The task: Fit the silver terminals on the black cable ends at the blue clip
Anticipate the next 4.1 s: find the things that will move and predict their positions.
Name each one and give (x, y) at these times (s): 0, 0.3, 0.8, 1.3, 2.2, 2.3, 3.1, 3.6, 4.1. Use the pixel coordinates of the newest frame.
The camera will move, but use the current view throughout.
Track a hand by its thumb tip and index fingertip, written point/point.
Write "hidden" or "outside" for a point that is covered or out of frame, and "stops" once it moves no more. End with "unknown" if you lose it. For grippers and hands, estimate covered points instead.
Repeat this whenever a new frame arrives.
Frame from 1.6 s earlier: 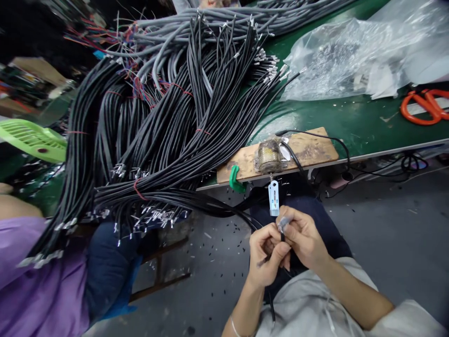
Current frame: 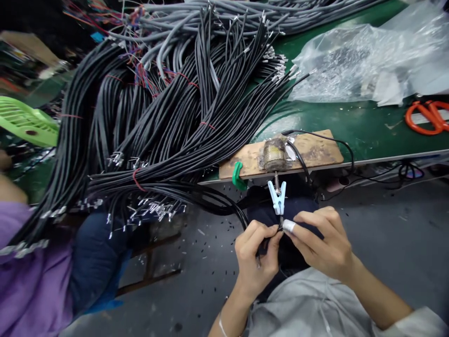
single black cable: (245, 223) (246, 222) (250, 224) (251, 224) (248, 203) (248, 202) (245, 220) stops
left hand: (277, 235)/(280, 236) (281, 236)/(282, 236) (282, 233)/(285, 236) (274, 231)/(279, 250) (276, 223)/(273, 226) (278, 221)/(274, 225) (282, 214)/(289, 226) (291, 227)/(286, 230) (281, 228)/(282, 235)
right hand: (293, 228)/(286, 226) (291, 232)/(295, 237) (289, 231)/(294, 226) (282, 234)/(278, 234) (279, 180)/(267, 194) (281, 179)/(267, 195) (287, 226)/(291, 204) (282, 219)/(278, 227) (285, 218)/(281, 227)

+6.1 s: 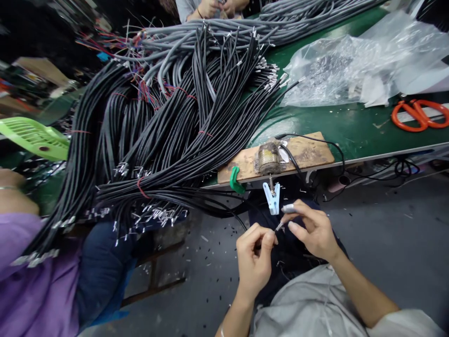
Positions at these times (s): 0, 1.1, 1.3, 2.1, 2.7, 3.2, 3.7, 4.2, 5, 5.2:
single black cable: (243, 224) (248, 217) (248, 215) (241, 208) (244, 220) (248, 220) (247, 211) (245, 216) (269, 216) (269, 215)
left hand: (271, 230)/(275, 249) (281, 252)/(283, 257) (281, 241)/(280, 245) (273, 221)/(273, 224) (265, 230)/(268, 246) (273, 247)/(280, 251) (269, 228)/(276, 236) (275, 236)/(284, 239) (209, 168)/(220, 152) (210, 165)/(212, 150)
right hand: (286, 227)/(281, 213) (289, 241)/(287, 260) (279, 227)/(288, 240) (278, 184)/(261, 200) (269, 234)/(268, 234) (272, 237)/(279, 247) (274, 183)/(262, 198) (291, 191)/(278, 200) (290, 225)/(288, 229) (299, 229)/(298, 234)

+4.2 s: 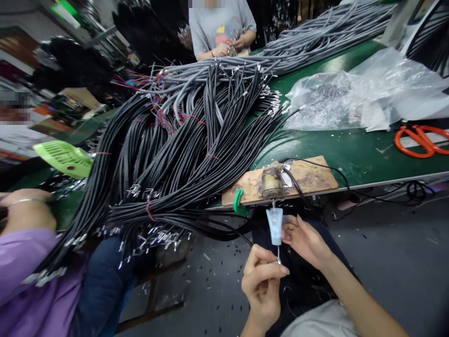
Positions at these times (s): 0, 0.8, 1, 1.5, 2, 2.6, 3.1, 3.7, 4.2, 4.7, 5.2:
single black cable: (248, 242) (274, 238) (274, 236) (291, 270) hidden hidden (218, 314) (218, 314) (218, 314) (218, 314) hidden
black cable bundle with red tie: (194, 194) (193, 194) (193, 191) (203, 188) (197, 197) (152, 203) (209, 174) (193, 197) stops
loose bunch of black cables: hidden hidden hidden hidden (280, 124) (338, 197) (279, 261) (288, 259) (275, 266) (246, 291) (248, 291)
left hand: (279, 268)/(289, 272) (216, 190)/(227, 174) (216, 187)/(219, 172) (235, 162)/(234, 157) (225, 210)/(216, 186) (100, 188)/(104, 176) (162, 173)/(158, 141) (222, 248)/(236, 232) (315, 329)/(320, 316) (259, 284)/(263, 283) (269, 274)/(273, 275)
right hand: (296, 215)/(283, 224) (296, 249)/(295, 254) (307, 255)/(306, 261) (331, 278)/(323, 269) (247, 122)/(262, 119) (366, 177)/(350, 198) (286, 273)/(278, 268) (296, 271)/(286, 263) unknown

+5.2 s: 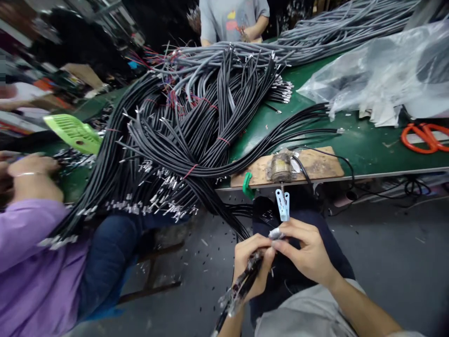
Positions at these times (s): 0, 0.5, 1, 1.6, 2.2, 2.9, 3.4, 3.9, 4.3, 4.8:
loose bunch of black cables: (254, 260) (264, 250) (266, 251) (262, 246) (264, 245) (265, 235) (263, 244) (265, 251) stops
left hand: (273, 249)/(276, 249) (283, 240)/(281, 247) (288, 246)/(277, 257) (285, 238)/(281, 245) (289, 242)/(284, 248) (286, 230)/(286, 231) (287, 241)/(293, 243) (286, 247)/(287, 246) (288, 246)/(289, 248) (282, 240)/(286, 252)
right hand: (273, 240)/(272, 238) (283, 229)/(280, 238) (286, 230)/(283, 236) (290, 214)/(292, 219) (285, 230)/(293, 240) (285, 187)/(275, 203) (300, 213)/(300, 218) (294, 231)/(295, 233) (287, 239)/(287, 238) (291, 232)/(285, 239)

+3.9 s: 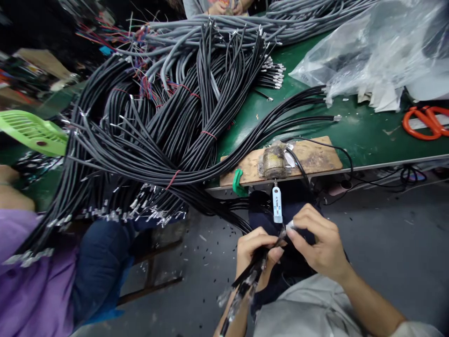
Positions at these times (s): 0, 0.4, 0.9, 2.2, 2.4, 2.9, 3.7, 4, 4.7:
left hand: (283, 249)/(284, 248) (285, 247)/(286, 249) (278, 242)/(283, 254) (281, 241)/(282, 261) (277, 238)/(281, 254) (273, 236)/(277, 255) (281, 246)/(275, 248) (278, 249)/(278, 258) (281, 247)/(280, 256)
right hand: (290, 231)/(291, 234) (283, 241)/(283, 240) (287, 233)/(281, 240) (283, 245)/(277, 240) (285, 232)/(283, 237) (286, 230)/(279, 228) (278, 196)/(280, 207) (296, 252)/(288, 247) (285, 235)/(282, 228)

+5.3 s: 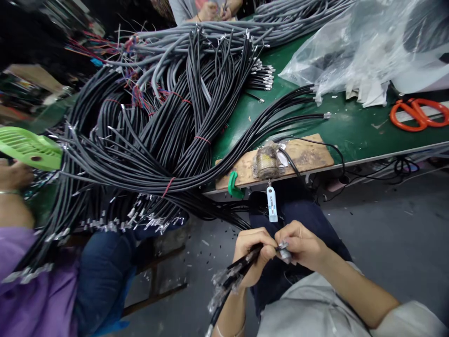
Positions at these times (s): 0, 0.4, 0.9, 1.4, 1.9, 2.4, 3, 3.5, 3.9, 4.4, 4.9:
loose bunch of black cables: (254, 253) (253, 248) (253, 237) (262, 249) (260, 256) (257, 259) (260, 258) (256, 253) (250, 251) (250, 241) (262, 247)
left hand: (279, 251)/(279, 259) (279, 244)/(273, 247) (275, 225)/(276, 231) (285, 240)/(287, 239) (280, 241)/(280, 244) (277, 237)/(281, 255) (281, 241)/(279, 256) (282, 245)/(281, 251) (273, 241)/(269, 242) (273, 228)/(276, 232) (288, 241)/(285, 242)
right hand: (284, 241)/(285, 257) (269, 195)/(269, 204) (274, 185)/(263, 207) (283, 249)/(284, 242) (286, 236)/(281, 244) (277, 235)/(275, 222) (281, 233)/(282, 237) (281, 240)/(284, 244) (274, 191)/(269, 208) (280, 187)/(265, 202) (279, 254)/(281, 244)

